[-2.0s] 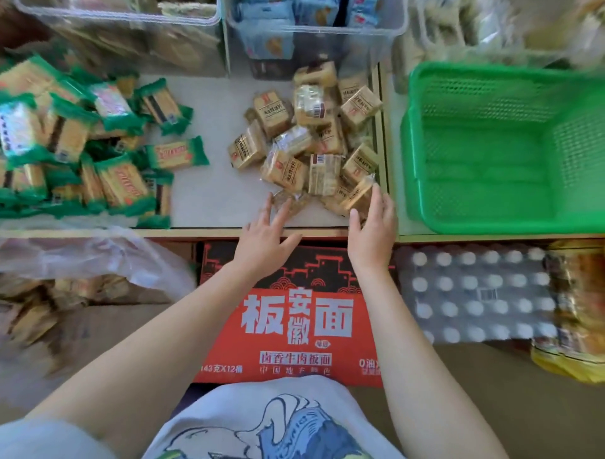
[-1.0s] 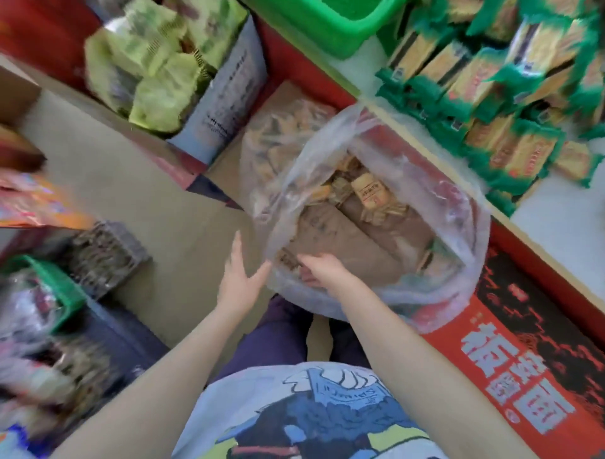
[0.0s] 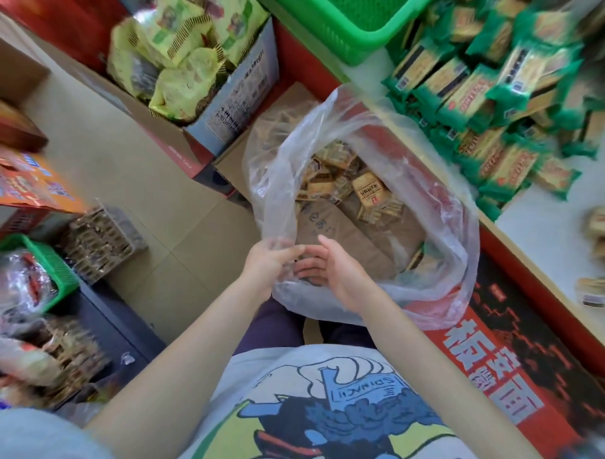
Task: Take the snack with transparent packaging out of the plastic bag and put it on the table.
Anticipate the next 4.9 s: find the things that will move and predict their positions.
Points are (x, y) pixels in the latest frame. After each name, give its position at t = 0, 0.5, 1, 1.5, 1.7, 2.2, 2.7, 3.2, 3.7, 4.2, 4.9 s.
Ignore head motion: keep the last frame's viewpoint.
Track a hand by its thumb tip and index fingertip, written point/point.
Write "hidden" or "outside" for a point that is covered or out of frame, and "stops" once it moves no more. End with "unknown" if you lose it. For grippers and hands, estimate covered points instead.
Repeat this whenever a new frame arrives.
tan snack in clear wrapper: (294, 250) (294, 250) (294, 250) (294, 250) (311, 246) (335, 223) (525, 247) outside outside stops
left hand: (304, 248)/(294, 245) (285, 235)/(293, 242) (293, 228)/(284, 236) (312, 223)/(296, 237) (311, 238)/(296, 249) (319, 231)/(285, 223) (572, 245)/(553, 231) outside/(590, 282) (584, 319)/(569, 284) (312, 229)/(304, 199) (284, 212)/(257, 177)
right hand: (319, 240)/(295, 253) (327, 238)/(304, 251) (328, 235)/(310, 243) (320, 234)/(317, 239) (321, 234)/(313, 242) (337, 223)/(339, 227) (575, 264)/(566, 256) outside outside (389, 243)/(385, 248) (323, 173)/(319, 190)

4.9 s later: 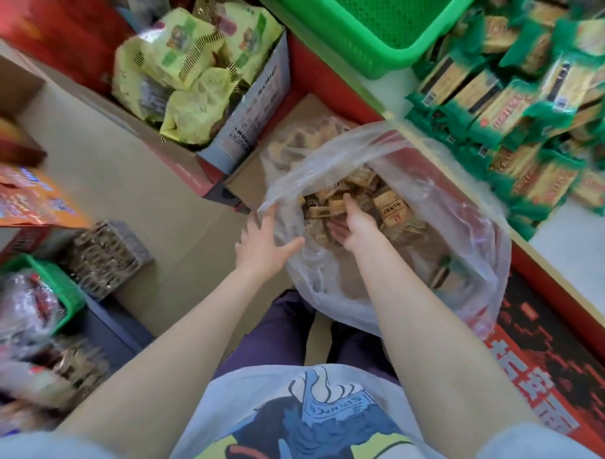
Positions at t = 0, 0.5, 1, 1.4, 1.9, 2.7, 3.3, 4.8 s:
tan snack in clear wrapper: (338, 205) (384, 231) (591, 325) outside outside stops
tan snack in clear wrapper: (392, 207) (392, 207) (392, 207) (392, 207) (392, 207) (390, 209) (523, 284) hidden
left hand: (304, 237)/(273, 200) (368, 233)/(353, 200) outside outside (601, 330)/(595, 294) (339, 230)/(335, 189) (532, 281)/(512, 270) (309, 270)/(301, 246)
right hand: (342, 193)/(336, 209) (399, 240)/(394, 233) outside outside outside (387, 212)/(387, 221) (520, 309)/(571, 273) (344, 251)/(341, 246)

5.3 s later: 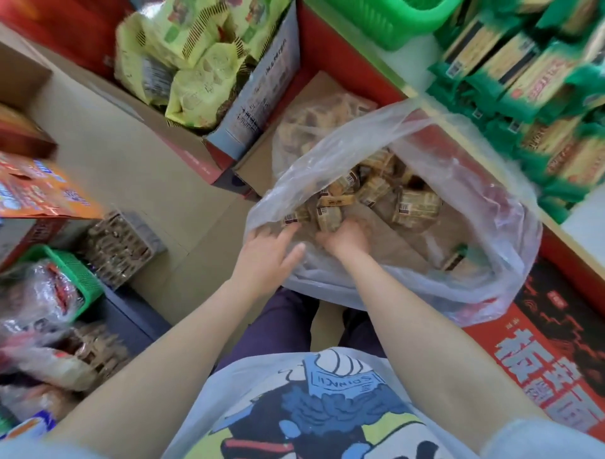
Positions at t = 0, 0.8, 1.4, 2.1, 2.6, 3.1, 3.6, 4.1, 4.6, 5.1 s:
large translucent plastic bag: (392, 208) (364, 215) (364, 215) (399, 217) (401, 215) (407, 217) (406, 209) (401, 212) (399, 209) (395, 213)
tan snack in clear wrapper: (329, 217) outside outside stops
left hand: (300, 243)/(296, 223) outside outside (313, 176)/(272, 153) (317, 157)/(298, 145) (325, 155)/(313, 153) (331, 129)/(323, 115) (315, 128)/(331, 124) (324, 164)/(298, 127) (317, 169)/(295, 140)
right hand: (310, 233)/(340, 225) outside outside (354, 205)/(358, 197) (349, 181)/(357, 170) (338, 103)/(329, 101) (340, 74)/(329, 56) (350, 57)/(341, 71) (345, 183)/(355, 177) (331, 205)/(351, 188)

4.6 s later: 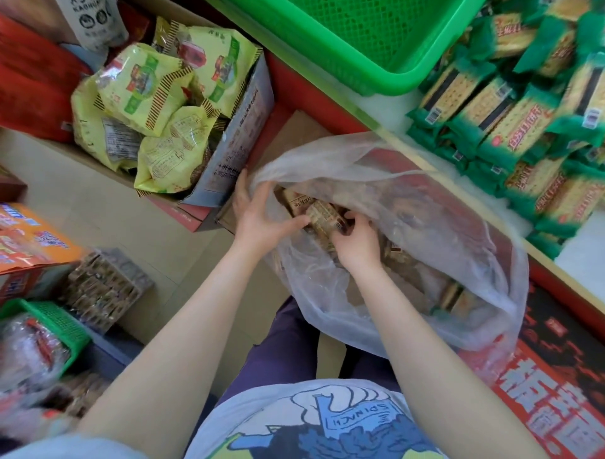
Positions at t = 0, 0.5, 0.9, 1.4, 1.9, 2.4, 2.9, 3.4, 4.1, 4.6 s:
large translucent plastic bag: (389, 246) (386, 251) (369, 253) (369, 253) (369, 253) (369, 253) (381, 257) (371, 265) stops
tan snack in clear wrapper: (325, 219) (326, 237) (433, 262) outside outside stops
tan snack in clear wrapper: hidden hidden hidden (339, 245) (339, 245) (339, 245) (322, 239) (337, 258) outside outside
left hand: (308, 217)/(278, 178) (302, 226)/(277, 195) (483, 276)/(482, 256) outside outside (371, 294)/(354, 270) (295, 286)/(281, 267) (319, 285)/(309, 255) outside outside
right hand: (332, 230)/(342, 220) (320, 259)/(339, 236) (502, 300)/(504, 283) outside outside (440, 303)/(422, 308) (324, 256)/(334, 221) (342, 269)/(341, 262) outside outside

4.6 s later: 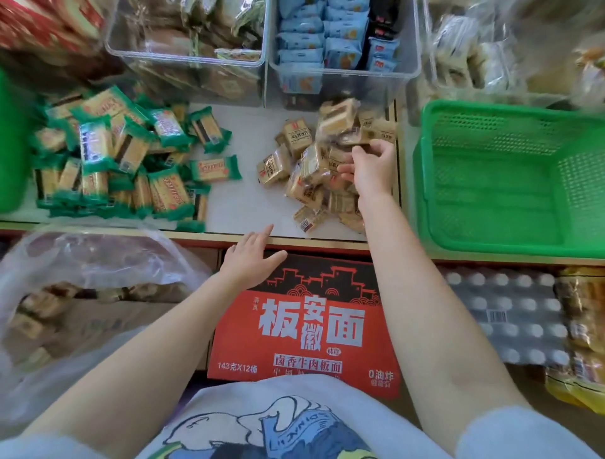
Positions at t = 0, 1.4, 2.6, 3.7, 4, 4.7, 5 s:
large translucent plastic bag: (90, 317) (120, 295) (83, 313) (83, 313) (83, 313) (129, 287) (110, 296)
tan snack in clear wrapper: (337, 119) hidden (313, 106) stops
tan snack in clear wrapper: hidden (9, 364) (180, 265) (372, 158) stops
left hand: (283, 248)/(269, 221) (18, 371)/outside (164, 249)/(153, 232) (278, 251)/(273, 232) (89, 301)/(82, 287) (13, 346)/(0, 332) outside
right hand: (357, 152)/(366, 143) (31, 350)/(42, 339) (170, 275)/(177, 270) (314, 205)/(318, 176) (160, 292)/(153, 297) (24, 338)/(43, 322) (24, 321)/(32, 319)

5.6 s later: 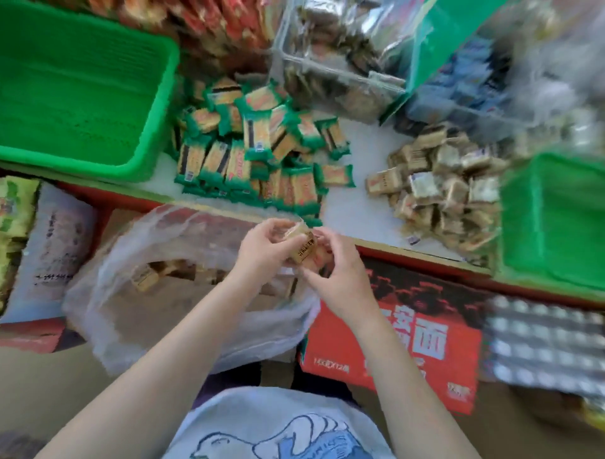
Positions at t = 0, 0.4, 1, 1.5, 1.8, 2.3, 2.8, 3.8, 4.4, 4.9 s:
large translucent plastic bag: (189, 289) (189, 289) (189, 289) (189, 289) (208, 276) (211, 276) (208, 280) stops
tan snack in clear wrapper: (306, 246) (426, 228) (393, 230) stops
tan snack in clear wrapper: hidden hidden hidden hidden (229, 272) (239, 273) (236, 300) (382, 202) (385, 207) (385, 207)
left hand: (309, 236)/(296, 226) (375, 249)/(362, 234) (379, 256)/(366, 237) (203, 320)/(189, 303) (200, 323)/(187, 307) (204, 326)/(191, 308) (218, 307)/(211, 298) (362, 253)/(349, 229) (242, 317)/(228, 303) (221, 341)/(207, 314)
right hand: (298, 266)/(310, 232) (422, 240)/(429, 220) (400, 248)/(400, 233) (228, 290)/(229, 284) (233, 271)/(237, 279) (241, 264)/(235, 264) (232, 316)/(229, 312) (405, 215)/(396, 205) (280, 285)/(274, 287) (228, 278)/(262, 268)

